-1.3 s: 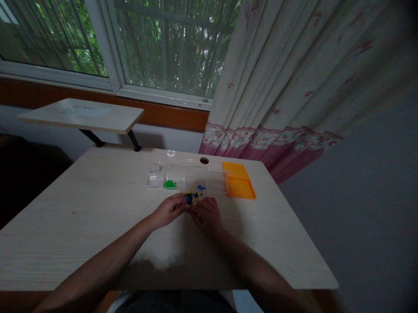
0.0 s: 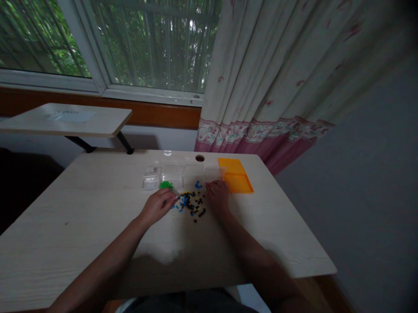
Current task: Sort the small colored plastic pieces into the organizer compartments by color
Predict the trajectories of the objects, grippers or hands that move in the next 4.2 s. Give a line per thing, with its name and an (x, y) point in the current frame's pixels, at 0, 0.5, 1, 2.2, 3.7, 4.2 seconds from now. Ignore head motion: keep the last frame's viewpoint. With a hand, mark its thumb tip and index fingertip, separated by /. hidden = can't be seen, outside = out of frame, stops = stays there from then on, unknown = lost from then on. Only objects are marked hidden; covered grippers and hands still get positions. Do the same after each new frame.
left hand: (176, 198)/(174, 202) (182, 215)/(183, 203) (184, 207)/(185, 200) (183, 206)/(183, 204) (182, 202)/(183, 202) (182, 202)/(183, 196)
right hand: (206, 185)/(205, 185) (207, 186)/(205, 186) (206, 186)/(204, 187) (206, 187)/(204, 187) (186, 207)/(180, 200) (186, 207)/(183, 204)

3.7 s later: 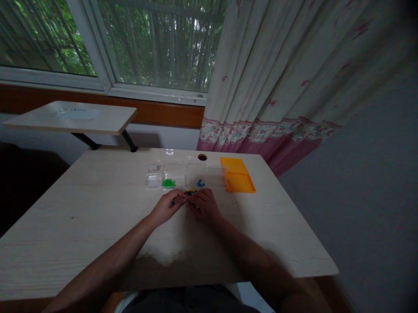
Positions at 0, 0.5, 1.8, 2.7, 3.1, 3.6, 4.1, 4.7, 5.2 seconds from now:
small blue plastic piece: (185, 198) (185, 199) (205, 181) hidden hidden hidden hidden hidden hidden
left hand: (185, 200)/(185, 200) (185, 200)/(186, 194) (176, 192)/(178, 188) (186, 208)/(189, 199) (184, 205)/(186, 203) (186, 205)/(183, 203) (184, 200)/(184, 201) (182, 204)/(177, 202) (184, 204)/(179, 202)
right hand: (188, 204)/(183, 198) (189, 204)/(186, 202) (208, 184)/(206, 183) stops

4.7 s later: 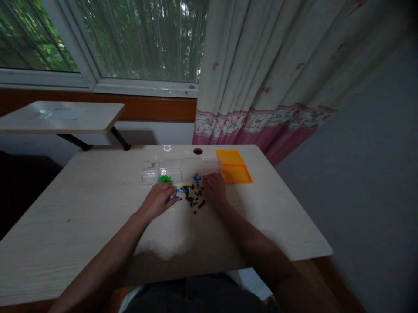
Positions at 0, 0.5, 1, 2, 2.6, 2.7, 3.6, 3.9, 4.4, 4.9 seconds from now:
small blue plastic piece: hidden hidden (178, 191) (183, 195) (184, 194) (204, 177) hidden hidden hidden hidden
left hand: (179, 199)/(174, 198) (181, 199)/(176, 198) (178, 191)/(177, 192) (182, 194)/(181, 200) (181, 193)/(181, 198) (179, 191)/(181, 193) (172, 187)/(175, 186) (172, 194)/(172, 193) (174, 201)/(173, 198) (174, 197)/(175, 194)
right hand: (203, 179)/(201, 178) (202, 180)/(200, 178) (186, 198)/(182, 190) (185, 199)/(184, 197) (189, 195)/(188, 194) (204, 179)/(204, 179) (206, 176)/(205, 175) (206, 176)/(204, 176) stops

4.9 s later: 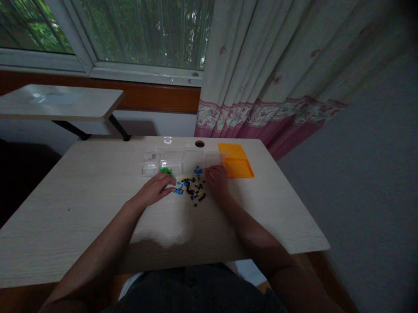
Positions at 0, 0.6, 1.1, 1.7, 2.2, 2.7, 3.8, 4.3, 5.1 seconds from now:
small blue plastic piece: hidden hidden (178, 185) (183, 188) (184, 189) (208, 168) hidden hidden hidden
left hand: (175, 190)/(175, 186) (177, 191)/(179, 189) (179, 188)/(176, 189) (184, 190)/(180, 193) (184, 189)/(179, 196) (171, 180)/(167, 190) (175, 184)/(169, 192) (180, 190)/(181, 187) (179, 190)/(180, 187)
right hand: (205, 171)/(204, 171) (205, 171)/(203, 171) (203, 173)/(202, 173) (186, 193)/(182, 189) (184, 195)/(183, 192) (210, 168)/(211, 168) (208, 170)/(206, 169) stops

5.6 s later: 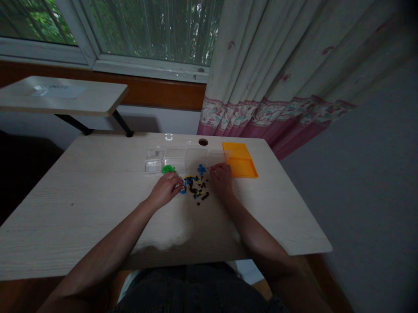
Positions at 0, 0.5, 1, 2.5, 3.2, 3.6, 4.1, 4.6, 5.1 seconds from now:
small blue plastic piece: (182, 185) (183, 182) (188, 182) (204, 165) hidden hidden hidden hidden hidden
left hand: (183, 186)/(182, 186) (183, 182)/(182, 182) (186, 183)/(185, 186) (173, 171)/(177, 178) (182, 185)/(184, 180) (182, 185)/(182, 179) (182, 185)/(181, 181) stops
right hand: (211, 169)/(209, 169) (205, 175)/(202, 173) (189, 188)/(186, 183) (209, 170)/(205, 164) stops

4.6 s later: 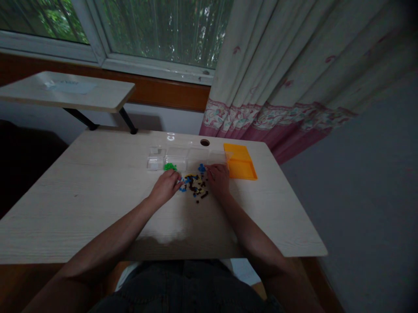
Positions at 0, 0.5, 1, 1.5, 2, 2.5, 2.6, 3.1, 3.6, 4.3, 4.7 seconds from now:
small blue plastic piece: hidden hidden hidden hidden (181, 175) (185, 176) (183, 175) (180, 177) (183, 178) (189, 180) (188, 179)
left hand: (183, 183)/(180, 181) (183, 182)/(181, 181) (181, 181)/(179, 181) (181, 180)/(178, 180) (181, 175)/(180, 180) (183, 175)/(182, 180) (181, 174)/(181, 179) (179, 179)/(178, 177) (181, 178)/(180, 178) (187, 180)/(184, 185) (185, 178)/(183, 184)
right hand: (207, 170)/(205, 166) (207, 170)/(205, 166) (208, 170)/(205, 166) (208, 170)/(205, 166) (206, 171)/(204, 166) (190, 184)/(186, 178) (189, 185)/(186, 179) (192, 184)/(188, 180) (192, 184)/(188, 179) (191, 185)/(188, 182) (194, 181)/(192, 181)

